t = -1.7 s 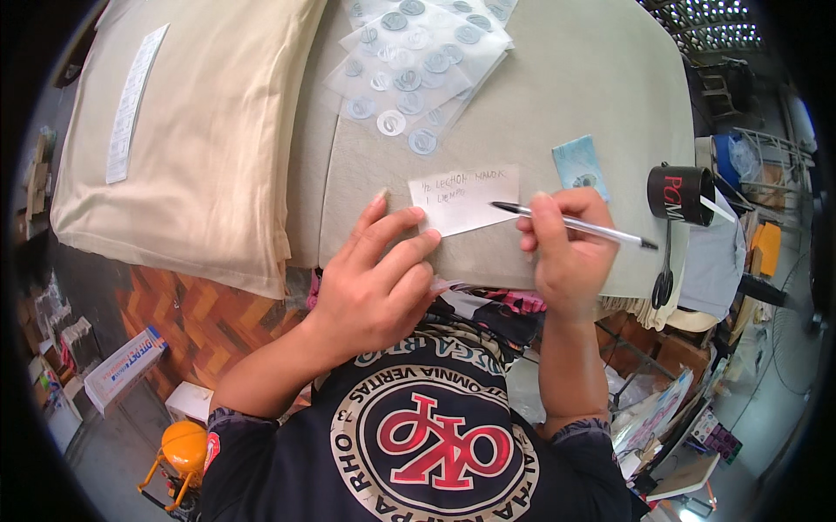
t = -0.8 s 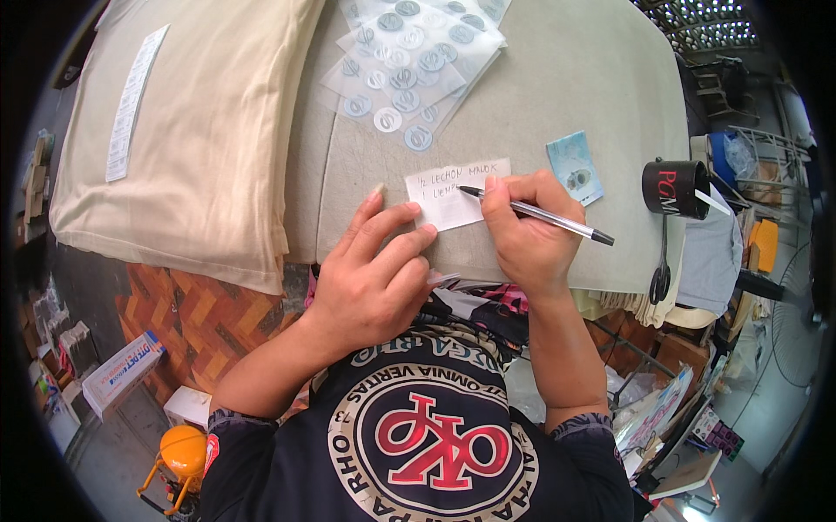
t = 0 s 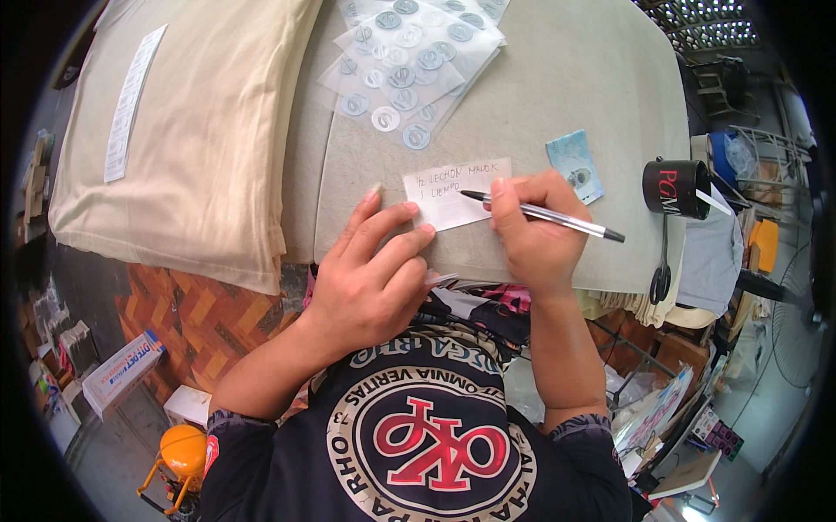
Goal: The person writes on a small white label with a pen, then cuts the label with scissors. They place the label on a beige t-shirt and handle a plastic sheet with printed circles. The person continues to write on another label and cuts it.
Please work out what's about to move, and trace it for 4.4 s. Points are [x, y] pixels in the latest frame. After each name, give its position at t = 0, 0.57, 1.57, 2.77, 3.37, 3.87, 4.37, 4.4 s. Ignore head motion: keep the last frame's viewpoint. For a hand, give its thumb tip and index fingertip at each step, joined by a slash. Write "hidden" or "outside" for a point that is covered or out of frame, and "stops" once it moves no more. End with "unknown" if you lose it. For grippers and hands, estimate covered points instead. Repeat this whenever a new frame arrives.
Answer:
clear ballpoint pen with black ends: [543, 214] [534, 219] [522, 279] [495, 286] [528, 358] [600, 331] hidden hidden
clear pen cap: [438, 278] hidden [429, 277] [438, 278] [466, 354] [559, 327] hidden hidden
right hand: [492, 184]/[503, 200] [482, 186]/[496, 204] [461, 275]/[476, 273] [471, 279]/[470, 293] [507, 362]/[501, 362] [626, 326]/[603, 327] [628, 337]/[615, 334] [637, 350]/[627, 347]

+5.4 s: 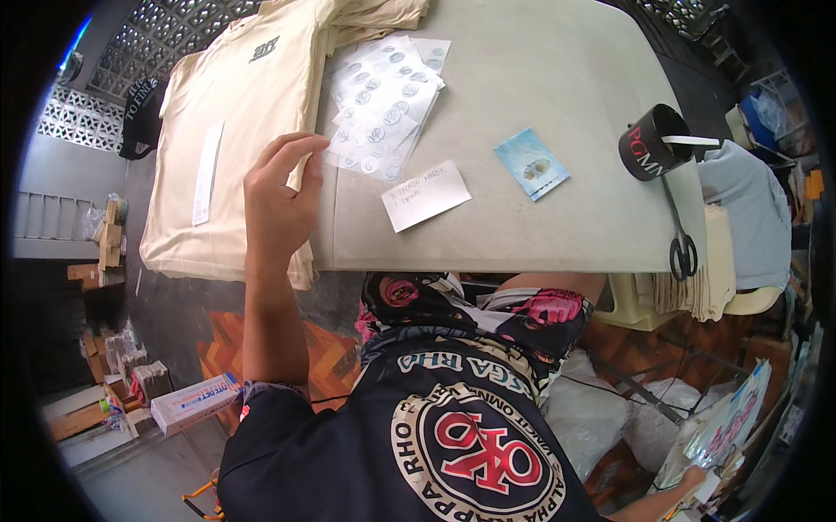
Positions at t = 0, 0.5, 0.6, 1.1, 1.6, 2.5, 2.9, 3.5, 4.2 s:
clear ballpoint pen with black ends: hidden [561, 335] [529, 320] [474, 205] [459, 225] [460, 225] [462, 224] [461, 223] [474, 213]
clear pen cap: hidden [513, 340] [480, 338] [448, 302] [418, 267] stops
left hand: [311, 156]/[320, 143] [501, 361]/[486, 343] [467, 355]/[448, 350] [404, 286]/[381, 277] stops
right hand: [706, 466]/[701, 475] [547, 334]/[526, 340] [487, 323]/[491, 331] [429, 207]/[437, 204] [417, 217]/[431, 215] [419, 215]/[431, 218] [421, 214]/[434, 216] [423, 212]/[435, 214] [432, 208]/[446, 208]

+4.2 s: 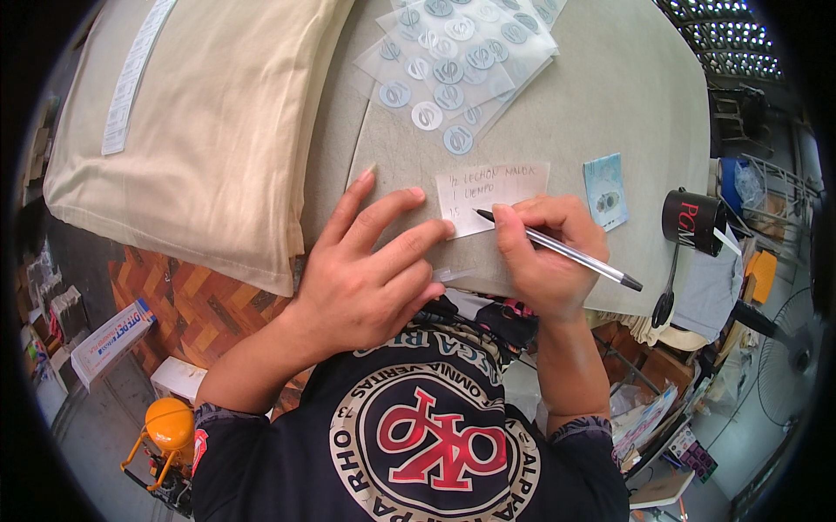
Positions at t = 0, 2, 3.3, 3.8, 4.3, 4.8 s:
clear ballpoint pen with black ends: [559, 248] [549, 272] [560, 264] [588, 238] [581, 308] [554, 334]
clear pen cap: [449, 274] [447, 283] hidden [447, 272] [449, 290] [498, 323]
right hand: [499, 211]/[520, 222] [496, 224]/[514, 241] [510, 211]/[528, 238] [539, 199]/[552, 223] [535, 275]/[543, 297] [565, 342]/[513, 313]

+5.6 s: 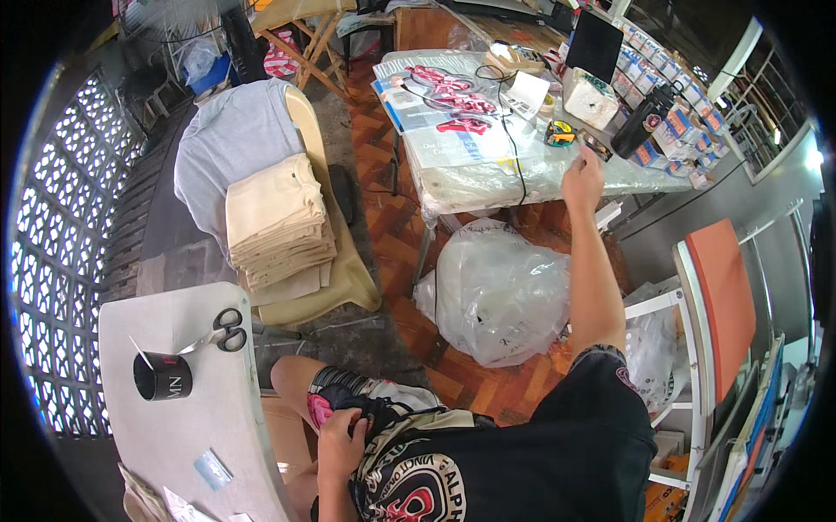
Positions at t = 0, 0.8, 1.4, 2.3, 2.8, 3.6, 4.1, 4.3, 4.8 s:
folded light blue banknote: [213, 470] [213, 470] [213, 461] [363, 378] [339, 389] [351, 472] [428, 404] [414, 409] [377, 421]
left hand: [363, 423]/[358, 413] [314, 509]/[306, 510] [227, 475]/[200, 473] [354, 392]/[352, 385] [329, 398]/[329, 394] [356, 474]/[348, 474] [348, 488]/[338, 476] [344, 520]/[342, 518] [334, 507]/[339, 507]
right hand: [573, 159]/[582, 150] [199, 364]/[194, 361] [251, 451]/[246, 448] [373, 377]/[372, 372] [376, 389]/[382, 380] [426, 409]/[432, 408] [416, 415]/[416, 403] [390, 403]/[390, 373] [362, 402]/[359, 371]

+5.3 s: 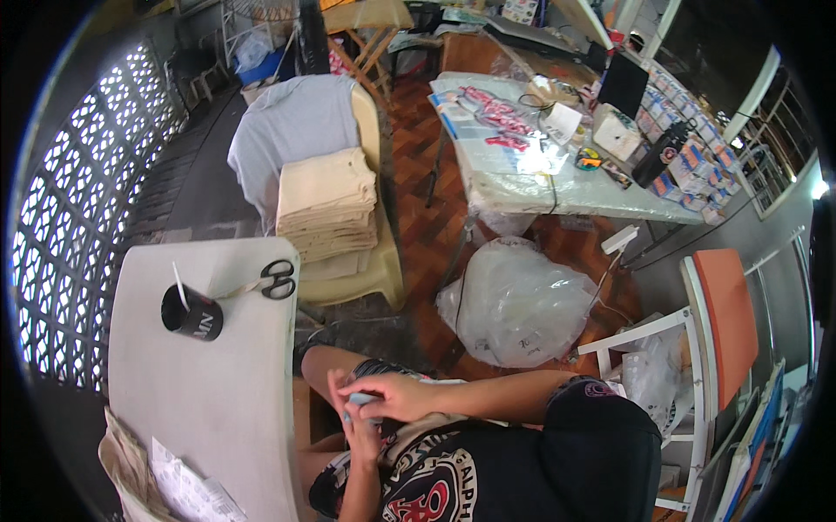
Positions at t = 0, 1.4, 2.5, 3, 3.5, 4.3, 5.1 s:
small white handwritten label: [219, 504] [219, 504] [219, 504] [219, 504] [219, 504] [225, 502] [228, 464]
left hand: [350, 410]/[339, 377] [433, 346]/[433, 345] [436, 360]/[433, 356] [423, 362]/[420, 358] [252, 502]/[241, 499] [244, 512]/[236, 520] [241, 488]/[231, 484]
right hand: [365, 417]/[344, 391] [441, 385]/[436, 376] [420, 375]/[412, 364] [426, 360]/[418, 350] [445, 372]/[433, 365] [451, 363]/[448, 352] [428, 358]/[424, 352]

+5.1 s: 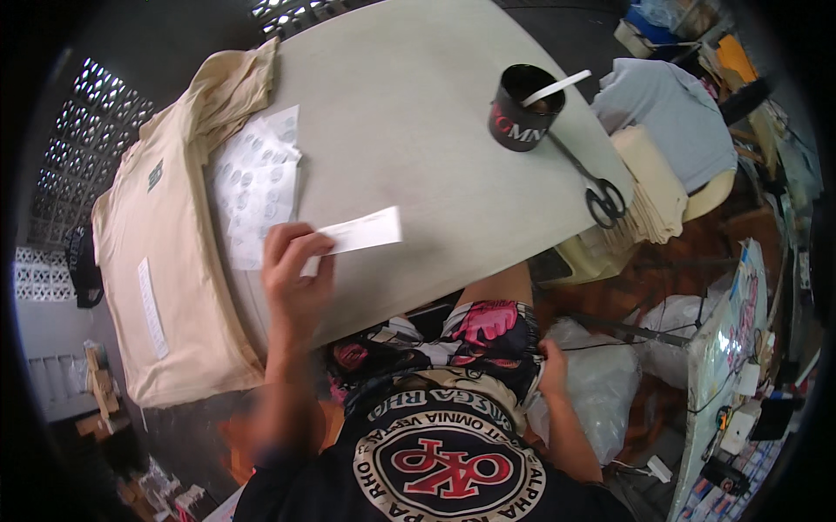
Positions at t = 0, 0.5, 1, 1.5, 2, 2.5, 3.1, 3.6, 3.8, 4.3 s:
small white handwritten label: [358, 232] [376, 246] [380, 244] [374, 242] [374, 242] [378, 240] [382, 237] [388, 236] [391, 236] [396, 235]
left hand: [321, 251]/[322, 241] [342, 258]/[345, 258] [349, 259]/[350, 259] [314, 259]/[319, 229] [309, 240]/[307, 225] [329, 239]/[325, 227] [336, 236]/[334, 224] [345, 236]/[345, 226] [349, 236]/[348, 225] [379, 243]/[370, 212]
right hand: [536, 353]/[539, 347] [538, 353]/[542, 346] [539, 343]/[543, 338] [535, 355]/[544, 344] [543, 345]/[544, 341] [543, 358]/[548, 340] [547, 343]/[548, 330] [548, 336]/[543, 330] [541, 340]/[540, 330] [555, 354]/[555, 331]

